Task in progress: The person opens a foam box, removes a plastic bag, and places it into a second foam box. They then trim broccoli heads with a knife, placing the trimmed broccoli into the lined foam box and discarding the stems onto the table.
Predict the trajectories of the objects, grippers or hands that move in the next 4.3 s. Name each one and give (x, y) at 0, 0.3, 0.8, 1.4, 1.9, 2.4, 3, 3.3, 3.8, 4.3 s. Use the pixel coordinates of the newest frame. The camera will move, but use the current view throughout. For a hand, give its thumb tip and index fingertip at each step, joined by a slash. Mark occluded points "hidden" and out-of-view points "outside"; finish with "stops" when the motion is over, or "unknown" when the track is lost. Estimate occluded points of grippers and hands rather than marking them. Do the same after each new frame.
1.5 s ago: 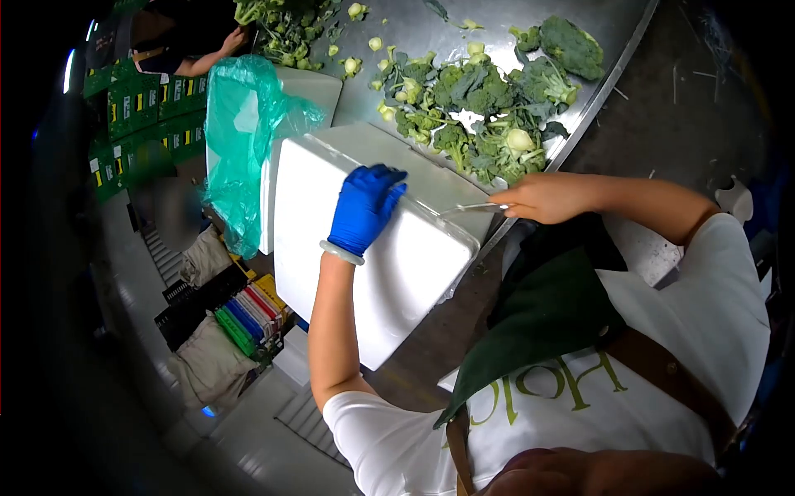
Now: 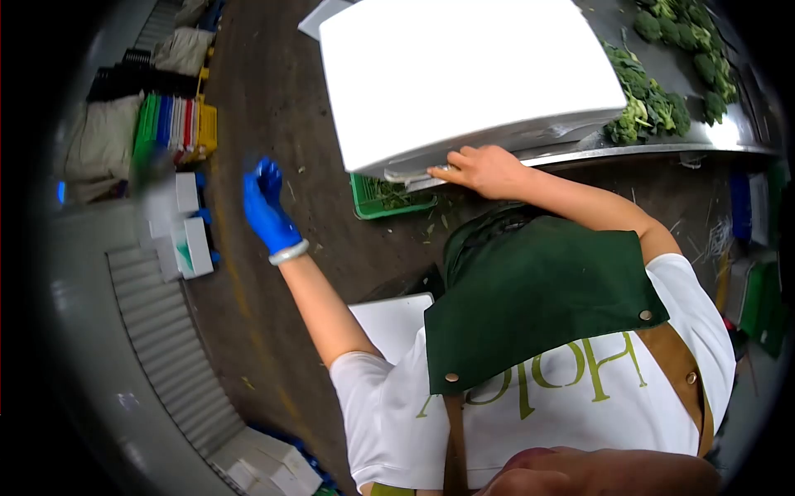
curved knife with wooden handle: (420, 175) (398, 180) (466, 154) (655, 140) (457, 131) (288, 139) (319, 71) (323, 67) (329, 168) (348, 276)
left hand: (250, 178)/(263, 163) (329, 287)/(337, 276) (373, 243)/(381, 235) (436, 246)/(442, 242) (475, 170)/(478, 145) (294, 140)/(298, 130) (323, 79)/(322, 65) (326, 77)/(328, 62) (333, 185)/(331, 156) (362, 286)/(357, 272)
right hand: (469, 176)/(434, 169) (439, 182)/(405, 173) (513, 168)/(475, 151) (674, 164)/(663, 138) (494, 152)/(486, 122) (370, 143)/(349, 121) (373, 138)/(360, 118) (375, 138)/(359, 120) (378, 132)/(359, 122) (382, 134)/(364, 128)

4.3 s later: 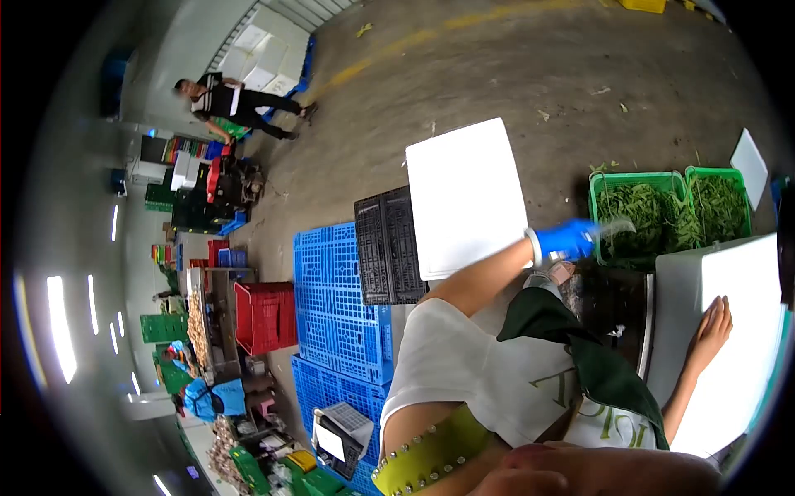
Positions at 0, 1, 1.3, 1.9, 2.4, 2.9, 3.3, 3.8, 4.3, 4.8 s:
curved knife with wooden handle: (601, 231) (743, 301) (701, 452) (705, 464) hidden hidden hidden (774, 325) hidden hidden
white foam box lid: (739, 341) (739, 341) (739, 341) (752, 376) hidden hidden hidden hidden hidden hidden
left hand: (591, 247)/(603, 239) (739, 323)/(748, 298) (728, 342)/(749, 319) unknown
right hand: (712, 313)/(720, 298) (685, 365)/(713, 341) (683, 442)/(683, 443) unknown

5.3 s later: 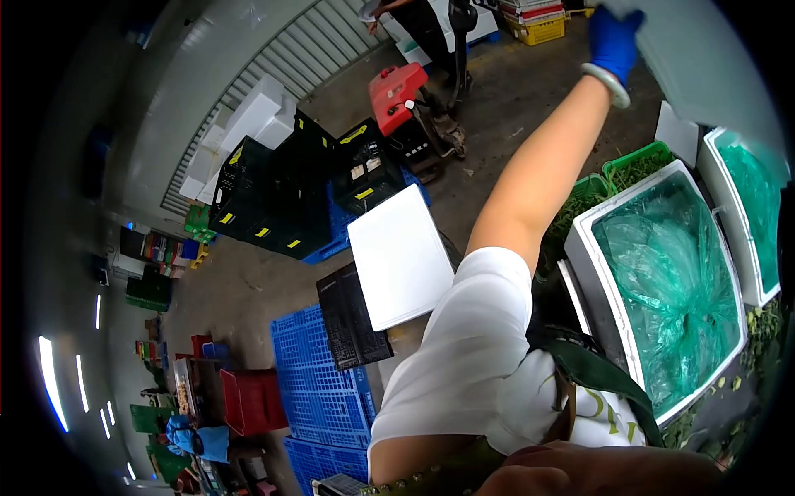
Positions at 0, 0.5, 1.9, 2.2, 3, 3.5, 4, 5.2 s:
curved knife with wooden handle: hidden (737, 346) hidden hidden hidden hidden (643, 313) (666, 475)
white foam box lid: (708, 62) (395, 96) (399, 257) (403, 251) stops
left hand: (643, 13)/(624, 2) (406, 161)/(415, 152) (423, 328)/(421, 327) (439, 331)/(439, 328) (438, 329)/(438, 327) (445, 322)/(445, 319) (543, 268)/(551, 264) (544, 183)/(545, 189)
right hand: (732, 423)/(742, 413) (735, 355)/(743, 346) (638, 311)/(650, 301) (632, 313)/(644, 300) (630, 313)/(639, 303) (635, 317)/(644, 305) (632, 331)/(640, 331) (661, 470)/(660, 471)

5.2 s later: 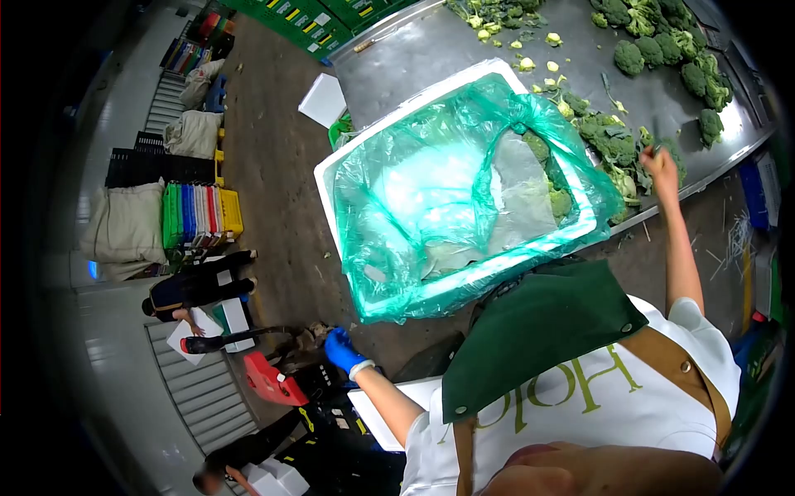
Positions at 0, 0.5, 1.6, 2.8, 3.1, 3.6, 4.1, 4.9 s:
curved knife with wooden handle: (652, 143) (459, 53) (574, 138) (376, 203) (387, 198) (380, 208) (399, 159) (432, 166)
green plastic liner bag: (466, 192) (444, 180) (455, 191) stops
white paper sheet with ice: (497, 205) (497, 205) (449, 217) (399, 197) (396, 202) (399, 197) (400, 205) (439, 192)
left hand: (330, 329)/(335, 328) (336, 204)/(314, 190) (450, 169)/(457, 166) (374, 189)/(380, 174) (349, 234)/(339, 217) (362, 229)/(353, 224) (343, 203)/(348, 198) (427, 199)/(420, 176)
right hand: (645, 156)/(646, 154) (470, 71)/(457, 56) (575, 173)/(573, 167) (392, 216)/(378, 196) (401, 213)/(386, 193) (396, 216)/(384, 197) (403, 190)/(407, 186) (435, 188)/(439, 182)

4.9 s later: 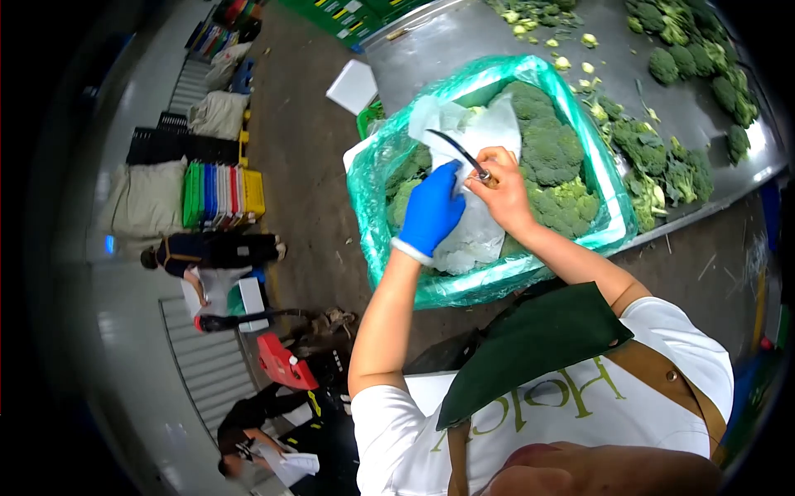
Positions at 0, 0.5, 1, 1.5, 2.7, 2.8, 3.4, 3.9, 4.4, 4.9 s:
curved knife with wooden handle: (470, 159) (449, 178) (424, 169) (537, 116) (255, 330) (258, 323) (245, 304) (220, 237) (220, 239) (206, 259)
white paper sheet with ice: (472, 186) (466, 180) (476, 158) (421, 156) (285, 277) (283, 281) (278, 270) (263, 242) (264, 273) (229, 308)
left hand: (462, 192)/(457, 168) (444, 189)/(444, 179) (447, 178)/(439, 177) (358, 172)/(351, 161) (238, 330)/(240, 335) (240, 336)/(241, 340) (231, 310)/(233, 312) (220, 267)/(222, 268) (219, 285)/(223, 284) (206, 305)/(205, 311)
right hand: (471, 181)/(476, 176) (446, 187)/(449, 177) (434, 182)/(437, 177) (507, 147)/(506, 142) (269, 342)/(269, 340) (273, 336)/(273, 334) (250, 311)/(249, 310) (223, 242)/(222, 241) (224, 246)/(223, 245) (206, 260)/(206, 258)

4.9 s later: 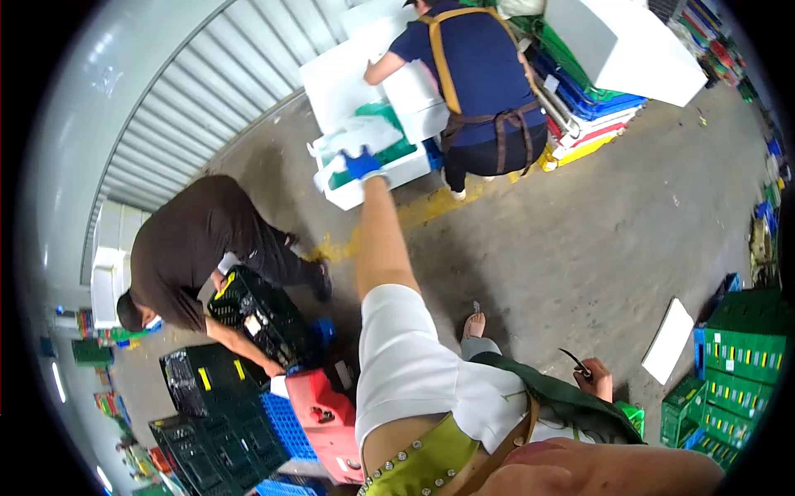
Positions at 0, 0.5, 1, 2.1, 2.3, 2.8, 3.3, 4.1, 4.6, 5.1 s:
curved knife with wooden handle: (579, 365) (583, 380) (535, 456) outside outside outside outside outside outside outside
white paper sheet with ice: (358, 139) (353, 159) (353, 159) (353, 159) hidden hidden hidden hidden hidden hidden
left hand: (364, 147)/(341, 144) (487, 338)/(486, 338) (471, 468)/(471, 468) outside outside outside outside outside unknown
right hand: (578, 375)/(581, 369) (590, 386)/(591, 380) (548, 454)/(544, 449) outside outside outside outside outside outside outside

